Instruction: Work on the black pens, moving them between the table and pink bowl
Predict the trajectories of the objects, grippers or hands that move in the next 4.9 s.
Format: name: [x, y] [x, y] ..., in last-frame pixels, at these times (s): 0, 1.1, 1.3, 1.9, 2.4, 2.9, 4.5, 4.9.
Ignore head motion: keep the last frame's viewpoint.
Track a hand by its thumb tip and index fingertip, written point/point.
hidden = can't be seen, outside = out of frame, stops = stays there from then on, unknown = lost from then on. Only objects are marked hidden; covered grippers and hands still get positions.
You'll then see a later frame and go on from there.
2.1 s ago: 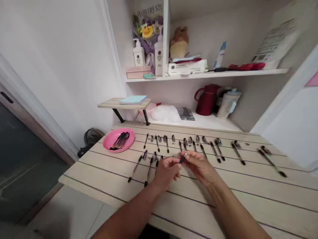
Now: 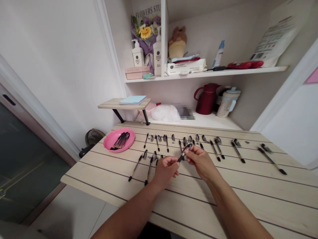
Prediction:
black pen: [177, 163] [175, 162] [175, 162] [175, 162] [175, 162] [174, 161] [131, 131] [123, 140]
clear and black pen cap: [187, 148] [182, 153] [182, 153] [182, 153] [182, 153] [180, 153] [134, 122] [126, 135]
left hand: [180, 165]/[180, 162] [179, 165]/[179, 161] [179, 166]/[179, 162] [177, 166]/[179, 163] [177, 166]/[179, 162] [177, 162]/[178, 164] [133, 133]/[133, 132] [127, 137]/[125, 140]
right hand: [185, 151]/[187, 153] [179, 156]/[183, 158] [179, 156]/[184, 160] [178, 156]/[184, 161] [177, 156]/[182, 160] [179, 156]/[179, 157] [169, 171]/[170, 172] [169, 172]/[170, 173]

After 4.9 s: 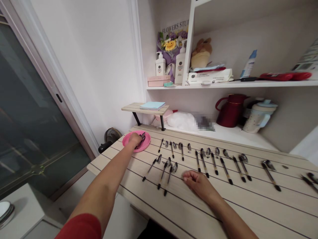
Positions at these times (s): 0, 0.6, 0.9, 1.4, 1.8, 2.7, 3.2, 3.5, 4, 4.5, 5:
black pen: [168, 181] [168, 181] [168, 181] [168, 181] [168, 185] [168, 171] [166, 169] [186, 172] [196, 177] [195, 177] [193, 176]
small silver pen tip: hidden hidden hidden hidden hidden [176, 163] [180, 157] [196, 159] [200, 164] [199, 166] [196, 165]
left hand: [144, 138]/[142, 141] [148, 141]/[146, 141] [171, 166]/[168, 167] [177, 172]/[172, 168] [173, 173]/[170, 170] [169, 161]/[168, 163] [171, 162]/[171, 163] [189, 168]/[189, 171] [195, 175]/[192, 178] [193, 174]/[192, 177] [192, 173]/[190, 175]
right hand: [184, 179]/[185, 181] [184, 180]/[184, 182] [185, 180]/[184, 181] [185, 179]/[185, 182] [184, 176]/[183, 178] [178, 167]/[179, 169] [180, 158]/[179, 159] [199, 159]/[198, 157] [202, 160]/[201, 160] [200, 162]/[199, 162] [197, 163]/[195, 164]

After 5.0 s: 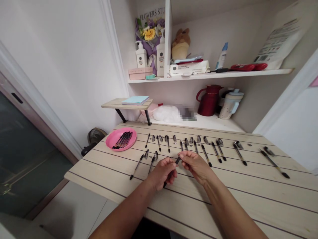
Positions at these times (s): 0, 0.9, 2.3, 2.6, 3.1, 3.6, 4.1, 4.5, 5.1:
black pen: [173, 171] [174, 166] [174, 165] [174, 165] [169, 161] [161, 157] [169, 161] stops
clear and black pen cap: hidden hidden hidden hidden hidden [167, 159] [183, 142] [179, 146] [175, 152]
small silver pen tip: [180, 156] [180, 155] [179, 155] [179, 155] [173, 150] [162, 143] [174, 151] hidden hidden
left hand: [177, 164]/[175, 167] [177, 165]/[176, 166] [175, 165]/[175, 166] [176, 165]/[175, 166] [171, 160]/[170, 162] [163, 155]/[162, 157] [171, 161]/[170, 163] [172, 162]/[172, 164] [173, 165]/[171, 161]
right hand: [180, 155]/[179, 156] [181, 154]/[179, 155] [180, 155]/[178, 156] [180, 155]/[178, 156] [181, 153]/[180, 152] [167, 161]/[168, 159] [184, 143]/[186, 144] [180, 147]/[181, 148] [174, 152]/[178, 154]

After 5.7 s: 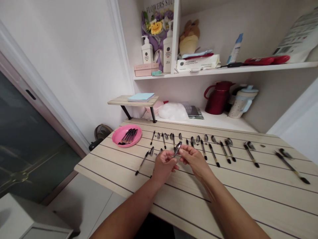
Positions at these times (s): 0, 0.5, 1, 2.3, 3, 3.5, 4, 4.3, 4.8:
black pen: [172, 159] [142, 144] [124, 135] hidden hidden hidden hidden hidden hidden
black pen: [154, 167] [154, 167] [154, 167] [154, 168] [144, 162] [163, 164] [172, 168] [172, 168] [175, 164]
small silver pen tip: hidden hidden hidden hidden [155, 152] [180, 145] [182, 152] stops
right hand: [180, 150]/[180, 151] [170, 164]/[173, 168] [171, 164]/[174, 169] [171, 165]/[173, 169] [155, 154]/[155, 156] [182, 144]/[181, 142] [184, 147]/[183, 151] [181, 150]/[181, 152] [180, 150]/[184, 157]

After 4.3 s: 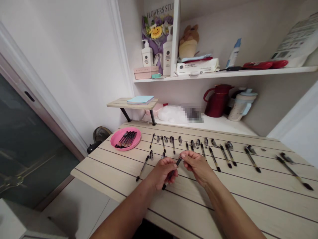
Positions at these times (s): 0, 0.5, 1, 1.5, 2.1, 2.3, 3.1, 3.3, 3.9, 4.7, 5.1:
black pen: [172, 173] [175, 169] [175, 168] [174, 168] [174, 168] [174, 169] [173, 168] [171, 166] [153, 157] [170, 162] [170, 162]
clear and black pen cap: [163, 155] [163, 155] [163, 155] [163, 155] [163, 155] [163, 155] [163, 155] [163, 155] [161, 153] [181, 144] [177, 149]
small silver pen tip: [181, 157] [181, 158] [181, 157] [181, 156] [180, 157] [181, 157] [179, 158] [178, 155] [151, 138] [176, 150] hidden
left hand: [177, 166]/[175, 167] [179, 167]/[176, 166] [179, 167]/[176, 166] [178, 166]/[176, 166] [178, 167]/[175, 167] [178, 167]/[175, 167] [177, 167]/[175, 167] [175, 165]/[173, 165] [154, 151]/[152, 151] [172, 162]/[170, 163] [174, 165]/[172, 162]
right hand: [181, 154]/[181, 157] [180, 155]/[184, 162] [181, 155]/[182, 159] [183, 154]/[179, 155] [180, 157]/[182, 160] [182, 155]/[179, 156] [178, 157]/[181, 161] [180, 156]/[180, 158] [160, 157]/[164, 152] [182, 145]/[184, 146] [177, 149]/[179, 151]

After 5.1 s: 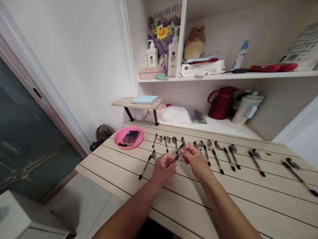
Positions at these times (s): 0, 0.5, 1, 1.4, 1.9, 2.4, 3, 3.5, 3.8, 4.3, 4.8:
black pen: [174, 161] [174, 161] [175, 162] [173, 161] [131, 133] [127, 137] hidden hidden hidden hidden hidden
black pen: [146, 167] [146, 167] [146, 167] [146, 167] [146, 167] [146, 167] [145, 166] [140, 163] [141, 163] [154, 169] [162, 175]
clear and black pen cap: [181, 149] [182, 151] [183, 153] [179, 152] [136, 126] hidden hidden hidden hidden hidden hidden
small silver pen tip: hidden hidden hidden hidden hidden hidden hidden [149, 156] [149, 155] [173, 152] [176, 156]
left hand: [177, 165]/[175, 162] [179, 163]/[178, 160] [179, 164]/[178, 162] [177, 163]/[176, 158] [136, 132]/[136, 133] [130, 135]/[128, 138] [148, 163]/[149, 158] [143, 158]/[144, 156] [143, 158]/[144, 156] [160, 164]/[161, 161] [169, 168]/[170, 166]
right hand: [181, 149]/[183, 151] [181, 152]/[185, 155] [181, 154]/[183, 161] [181, 155]/[179, 156] [175, 167]/[177, 172] [175, 169]/[174, 171] [162, 161]/[160, 159] [151, 157]/[151, 157] [150, 156]/[150, 158] [174, 154]/[174, 153] [178, 157]/[177, 157]

